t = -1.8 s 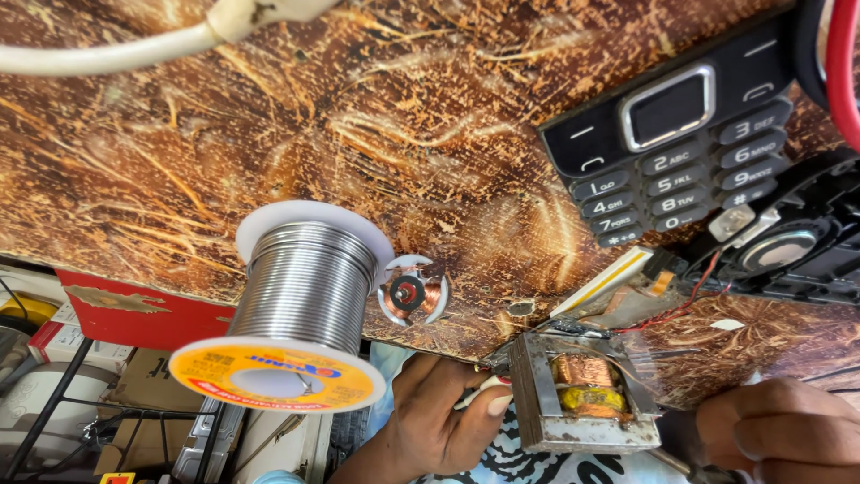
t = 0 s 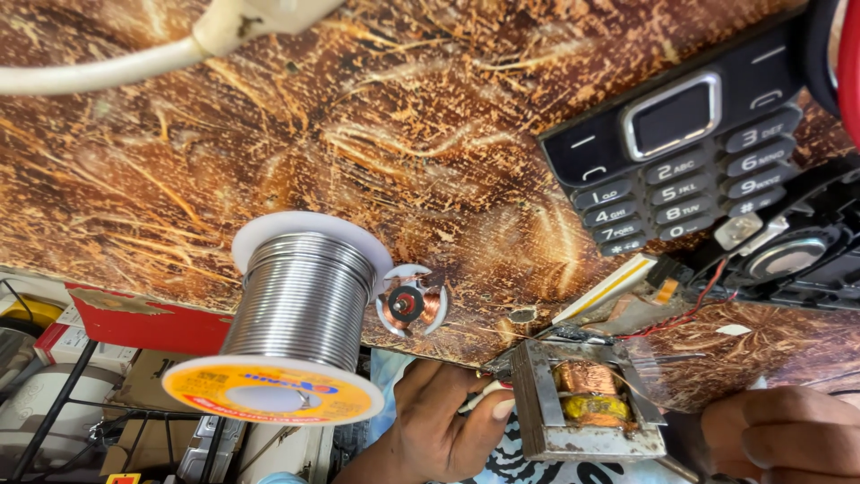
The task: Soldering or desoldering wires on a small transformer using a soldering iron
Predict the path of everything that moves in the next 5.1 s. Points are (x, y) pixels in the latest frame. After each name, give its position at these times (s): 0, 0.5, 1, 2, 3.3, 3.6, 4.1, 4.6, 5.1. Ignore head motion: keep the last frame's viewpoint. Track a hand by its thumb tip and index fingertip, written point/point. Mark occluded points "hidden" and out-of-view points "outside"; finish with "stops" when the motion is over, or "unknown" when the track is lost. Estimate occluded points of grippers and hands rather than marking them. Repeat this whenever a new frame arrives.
soldering iron: hidden hidden (671, 466) (670, 464) (666, 469) (677, 470) outside outside hidden
left hand: (499, 401)/(489, 382) (500, 399)/(492, 377) (497, 395)/(491, 375) (501, 392)/(492, 378) (500, 395)/(489, 381) (498, 397)/(491, 381) (475, 411)/(468, 410) (449, 437)/(461, 413) (434, 424)/(431, 424)

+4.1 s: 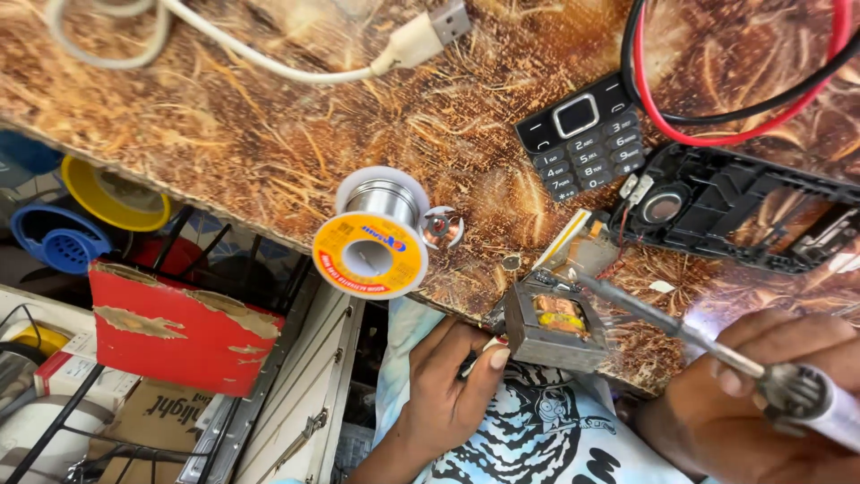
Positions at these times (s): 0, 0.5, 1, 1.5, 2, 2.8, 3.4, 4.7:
soldering iron: (786, 390) (546, 337) (231, 270) (516, 431) (504, 401) outside (705, 452) (690, 453)
left hand: (497, 350)/(488, 363) (479, 363)/(484, 358) (465, 358)/(457, 371) (482, 352)/(476, 362) (479, 353)/(474, 366) (506, 359)/(497, 365) (506, 352)/(498, 361) (498, 355)/(488, 365)
right hand: outside/(781, 408) (480, 394)/(461, 331) (284, 347)/(185, 312) (518, 472)/(542, 456) (501, 426)/(514, 408) outside outside/(731, 460) outside/(720, 470)

